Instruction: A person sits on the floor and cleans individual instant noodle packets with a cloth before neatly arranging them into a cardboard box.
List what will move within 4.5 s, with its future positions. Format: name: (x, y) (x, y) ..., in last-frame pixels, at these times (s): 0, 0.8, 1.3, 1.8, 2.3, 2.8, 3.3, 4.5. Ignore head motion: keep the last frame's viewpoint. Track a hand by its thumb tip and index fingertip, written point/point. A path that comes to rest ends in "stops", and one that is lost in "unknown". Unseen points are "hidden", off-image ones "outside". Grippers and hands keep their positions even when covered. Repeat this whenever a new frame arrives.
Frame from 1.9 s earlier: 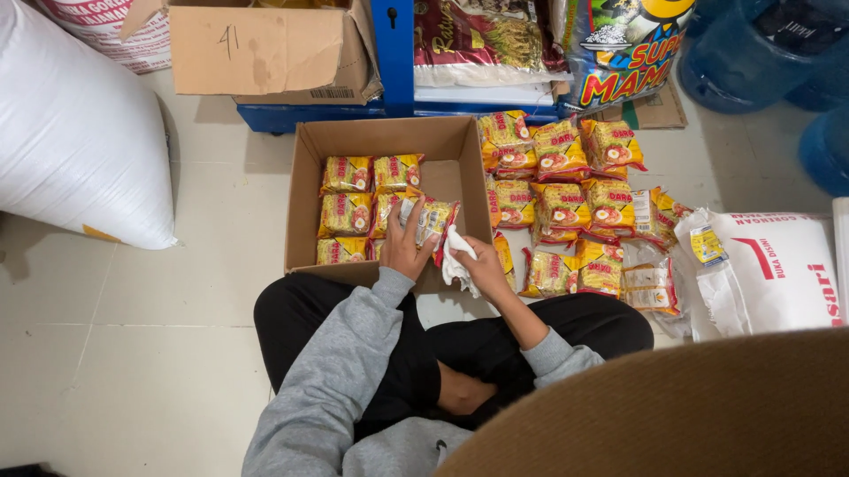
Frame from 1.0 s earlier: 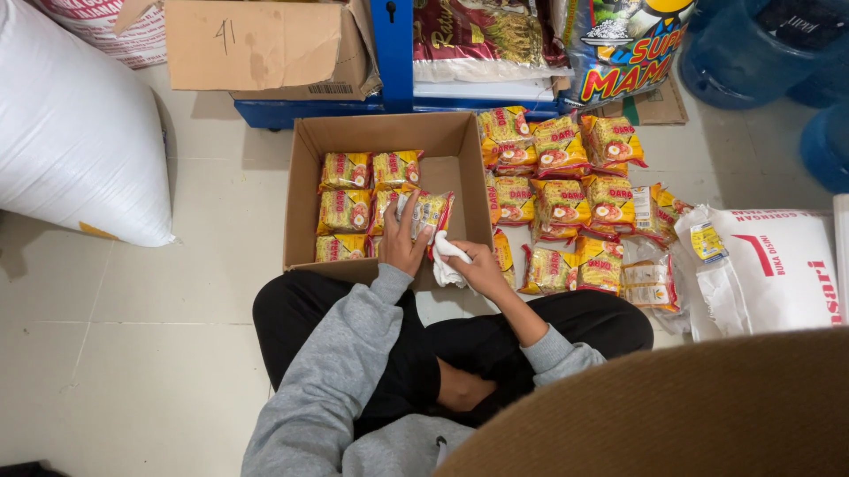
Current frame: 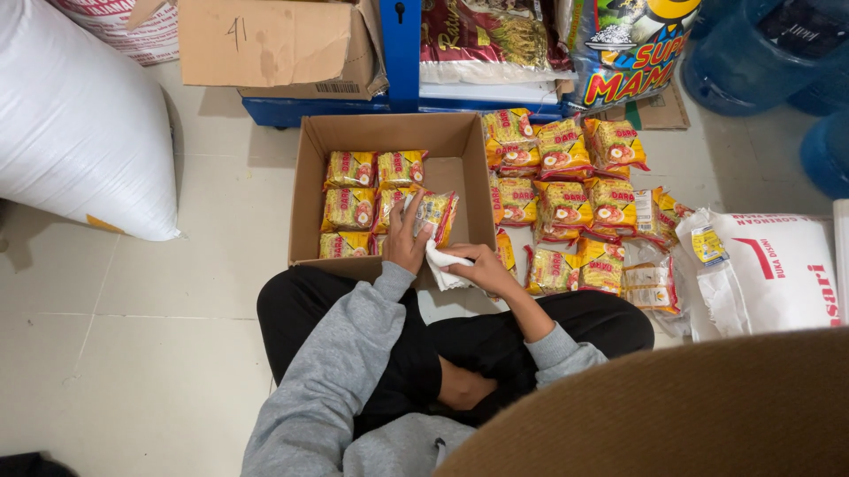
yellow instant noodle packet: (434, 215) (435, 217) (436, 217) (437, 215) (436, 219) (435, 220) (439, 226) (453, 253)
white cloth: (447, 265) (448, 274) (455, 268) (448, 235) (441, 260) (434, 279) (496, 226) (471, 243)
left hand: (429, 225)/(420, 191) (433, 225)/(423, 193) (432, 225)/(423, 193) (431, 228)/(425, 195) (432, 228)/(425, 195) (431, 227)/(421, 194) (438, 236)/(430, 199) (446, 277)/(454, 219)
right hand: (444, 269)/(434, 254) (444, 277)/(435, 262) (455, 262)/(448, 258) (456, 245)/(445, 220) (438, 266)/(438, 249) (433, 281)/(425, 270) (499, 230)/(500, 220) (485, 250)/(467, 226)

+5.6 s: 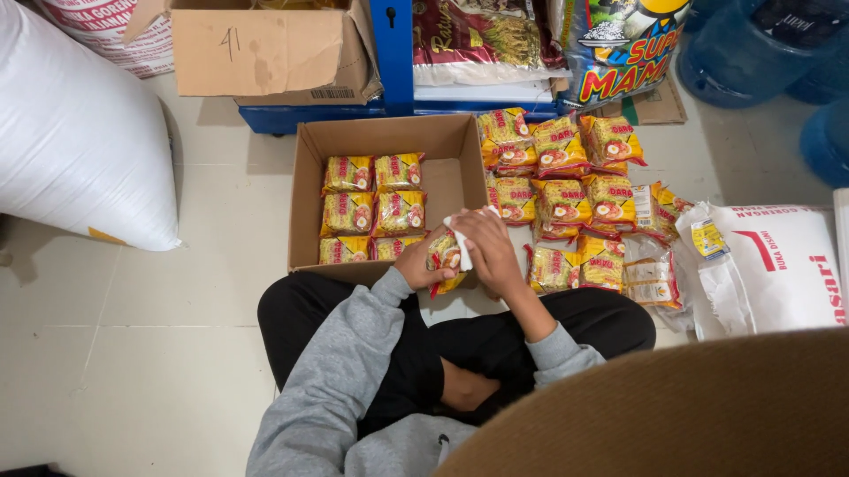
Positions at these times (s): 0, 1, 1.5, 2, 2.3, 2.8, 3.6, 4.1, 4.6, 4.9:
white cloth: (462, 240) (477, 240) (480, 243) (480, 245) (479, 246) (477, 251) stops
left hand: (457, 280)/(448, 223) (460, 271)/(455, 214) (461, 267)/(452, 214) (460, 265)/(454, 206) (462, 266)/(453, 215) (458, 269)/(451, 241) (457, 256)/(451, 239) stops
right hand: (466, 241)/(449, 222) (487, 222)/(472, 205) (491, 221)/(475, 214) (493, 221)/(474, 228) (489, 221)/(478, 233) (484, 223)/(470, 232) (477, 228)/(471, 235) stops

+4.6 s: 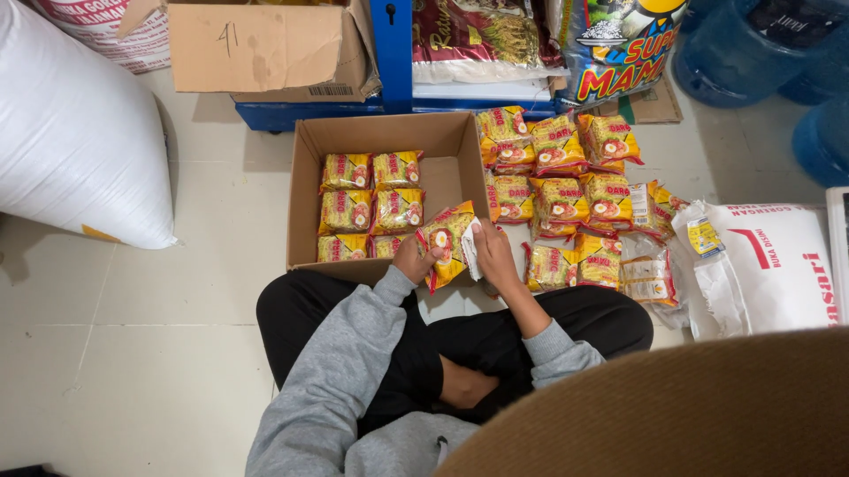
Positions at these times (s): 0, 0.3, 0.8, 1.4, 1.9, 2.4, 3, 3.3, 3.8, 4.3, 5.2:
yellow instant noodle packet: (448, 242) (449, 242) (453, 245) (434, 232) (440, 228) (436, 232) (433, 234) (434, 234) stops
white cloth: (471, 249) (472, 249) (477, 248) (460, 250) (449, 263) (446, 259) (450, 255) (454, 251) (460, 245) (454, 258) (445, 263)
left hand: (455, 249)/(450, 231) (455, 249)/(452, 230) (463, 272)/(453, 222) (428, 237)/(428, 240) (450, 240)/(437, 241) (430, 241)/(429, 247) (425, 242)/(428, 247) (424, 241)/(426, 250) (424, 241)/(431, 244) (422, 241)/(425, 253) (427, 249)/(430, 253)
right hand: (475, 224)/(469, 232) (476, 228)/(470, 228) (489, 231)/(481, 211) (448, 258)/(444, 221) (438, 270)/(440, 229) (440, 261)/(441, 221) (446, 255)/(445, 216) (451, 247)/(451, 211) (460, 238)/(465, 203) (438, 264)/(438, 230) (433, 268)/(438, 267)

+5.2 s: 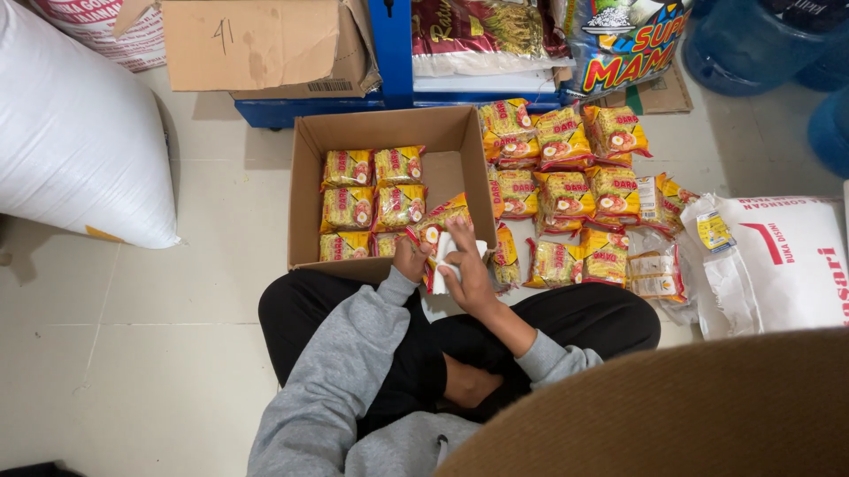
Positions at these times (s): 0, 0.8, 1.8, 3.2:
white cloth: (448, 261) (463, 245) stops
right hand: (436, 266)/(442, 264) (457, 238)/(462, 240) (447, 248)/(454, 247) (454, 242)/(459, 241)

